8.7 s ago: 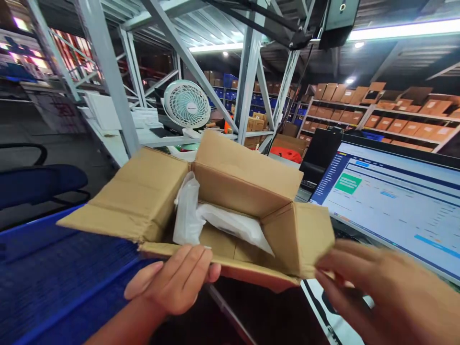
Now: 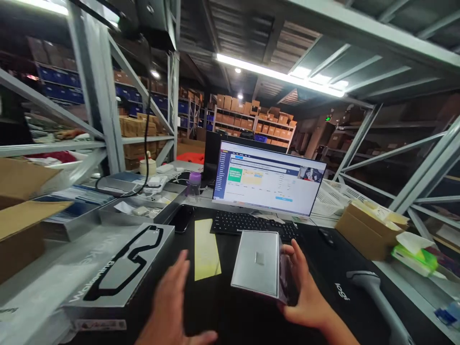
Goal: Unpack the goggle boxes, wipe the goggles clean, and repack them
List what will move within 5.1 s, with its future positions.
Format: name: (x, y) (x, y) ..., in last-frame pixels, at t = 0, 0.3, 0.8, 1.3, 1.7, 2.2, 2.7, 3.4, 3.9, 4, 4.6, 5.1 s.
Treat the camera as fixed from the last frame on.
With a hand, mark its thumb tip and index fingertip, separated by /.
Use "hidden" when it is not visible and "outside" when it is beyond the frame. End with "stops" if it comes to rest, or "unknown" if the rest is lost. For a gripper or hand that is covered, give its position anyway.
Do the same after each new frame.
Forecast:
silver goggle box sleeve with barcode label: (259, 264) (255, 263) (253, 272) (250, 265) (251, 266) (226, 265) (218, 262) (185, 268) (173, 270) (175, 264) (186, 239) (175, 248)
silver inner box tray: hidden hidden hidden (298, 269) (301, 264) (291, 269) (287, 273) (285, 272) (290, 266) (291, 272) (285, 333) (291, 337)
left hand: (221, 332)/(194, 259) (243, 305)/(242, 241) (238, 288)/(253, 247) (243, 286)/(252, 243) (239, 285)/(248, 248) (213, 277)/(226, 245) (204, 266)/(206, 225) (182, 297)/(207, 227) (157, 286)/(188, 232) (177, 270)/(186, 227) (209, 231)/(173, 214) (233, 318)/(219, 250)
right hand: (275, 301)/(290, 242) (258, 308)/(274, 244) (289, 268)/(288, 278) (285, 263)/(292, 274) (296, 257)/(304, 265) (301, 263)/(315, 271) (301, 271)/(315, 282) (303, 287)/(295, 248) (306, 281)/(308, 244) (309, 290)/(314, 258) outside outside

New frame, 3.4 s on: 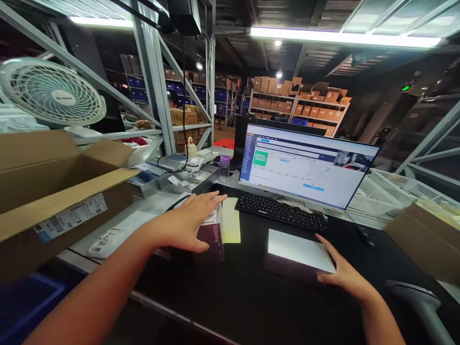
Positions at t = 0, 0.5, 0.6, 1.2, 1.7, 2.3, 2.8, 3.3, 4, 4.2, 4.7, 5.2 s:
silver goggle box sleeve with barcode label: (208, 228) (201, 228) (202, 224) (212, 208) (204, 212) stops
silver inner box tray: (298, 255) (302, 249) (301, 253) (287, 296) (292, 299) (280, 289) (279, 273) (265, 259) (259, 265) (276, 247) (287, 221) (304, 215)
small white printed packet: hidden hidden hidden (306, 240) (306, 240) (303, 239) (308, 218) (267, 284) (254, 282) (254, 282) (254, 282) hidden
black zippered goggle case: hidden hidden hidden (291, 250) (291, 250) (291, 250) (291, 250) (291, 250) (301, 246) (329, 216) (309, 224) (292, 255)
left hand: (202, 246)/(225, 198) (186, 234)/(210, 200) (200, 226)/(209, 196) (226, 203)/(200, 185) (237, 272)/(230, 217) (228, 316)/(249, 263) (234, 313)/(254, 247) (242, 304)/(257, 243) (220, 300)/(232, 252) (241, 273)/(248, 236) (278, 241)/(269, 208) (282, 274)/(281, 229)
right hand: (317, 274)/(316, 237) (320, 269)/(329, 234) (322, 277)/(331, 248) outside outside (306, 240)/(302, 233) (304, 225)/(301, 224) (279, 302)/(279, 272) (308, 253)/(302, 233) (339, 232)/(328, 222) (318, 242)/(312, 226) (315, 236)/(304, 217)

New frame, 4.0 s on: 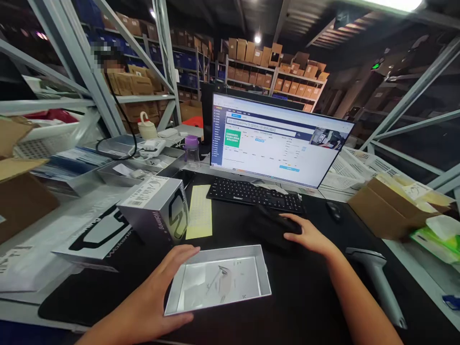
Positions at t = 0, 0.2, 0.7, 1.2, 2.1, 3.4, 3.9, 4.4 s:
silver inner box tray: (218, 280) (237, 250) (249, 213) (252, 210) stops
black zippered goggle case: (275, 230) (303, 198) (283, 209) (263, 250) (237, 215) (224, 253) (232, 267) (239, 260)
grey pouch with blue drawstring: hidden hidden hidden hidden hidden (230, 246) (235, 255) (278, 222)
left hand: (182, 308)/(195, 253) (209, 273)/(216, 231) (250, 231)/(240, 196) (252, 269)/(252, 220) (236, 232)/(224, 195) (236, 279)/(234, 248) (246, 282)/(238, 265) (227, 275)/(206, 240)
right hand: (281, 237)/(276, 216) (311, 214)/(301, 203) (290, 229)/(285, 211) (288, 230)/(277, 207) (263, 241)/(261, 255) (240, 269)/(231, 239) (251, 268)/(246, 249) (286, 219)/(284, 221)

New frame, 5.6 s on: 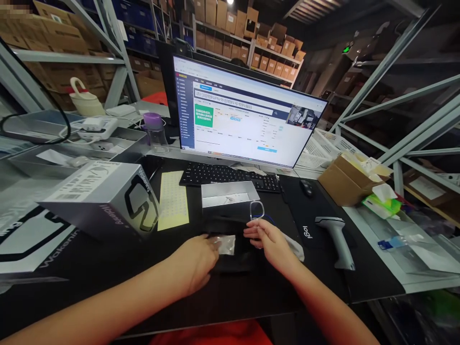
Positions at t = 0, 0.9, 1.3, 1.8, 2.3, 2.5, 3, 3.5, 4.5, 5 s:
black zippered goggle case: (231, 247) (228, 241) (213, 256) stops
grey pouch with blue drawstring: (291, 246) (291, 246) (291, 246) (275, 215) (183, 224) (181, 222) (188, 224) (183, 223) (181, 209) (201, 210)
left hand: (207, 272)/(222, 255) (208, 261)/(226, 256) (206, 262)/(223, 257) (219, 242)/(220, 211) (203, 213)/(202, 203) (199, 217)/(203, 205) (205, 224)/(215, 223) (212, 244)/(197, 204) (194, 211)/(185, 193) (197, 210)/(199, 194)
right hand: (254, 223)/(247, 228) (238, 256)/(224, 228) (265, 260)/(257, 241) (283, 216)/(276, 214) (222, 222)/(209, 212) (214, 219)/(206, 214) (222, 221)/(211, 225) (239, 211)/(232, 216) (223, 215)/(210, 211) (224, 208)/(220, 206)

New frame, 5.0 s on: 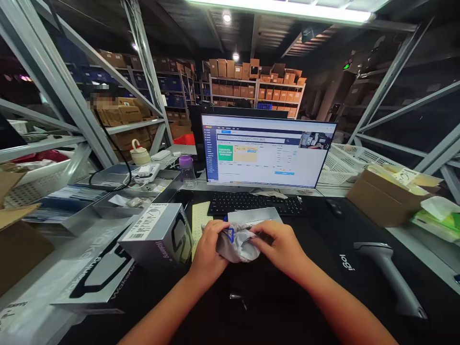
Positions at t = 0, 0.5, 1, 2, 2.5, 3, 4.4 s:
grey pouch with blue drawstring: (237, 243) (236, 245) (245, 223) (233, 244) (212, 221) (232, 235) hidden
clear goggles with grey arms: hidden hidden hidden (314, 198) (316, 270) (324, 294) (317, 240)
left hand: (228, 241)/(230, 226) (228, 243)/(230, 228) (198, 218)/(217, 208) (221, 216)/(225, 224) (195, 199)/(209, 202) (230, 210)/(223, 209) (243, 241)/(245, 235)
right hand: (253, 238)/(249, 237) (256, 246)/(247, 239) (272, 222)/(269, 229) (350, 191)/(340, 193) (274, 226)/(262, 233) (276, 237)/(260, 240) (289, 218)/(279, 216)

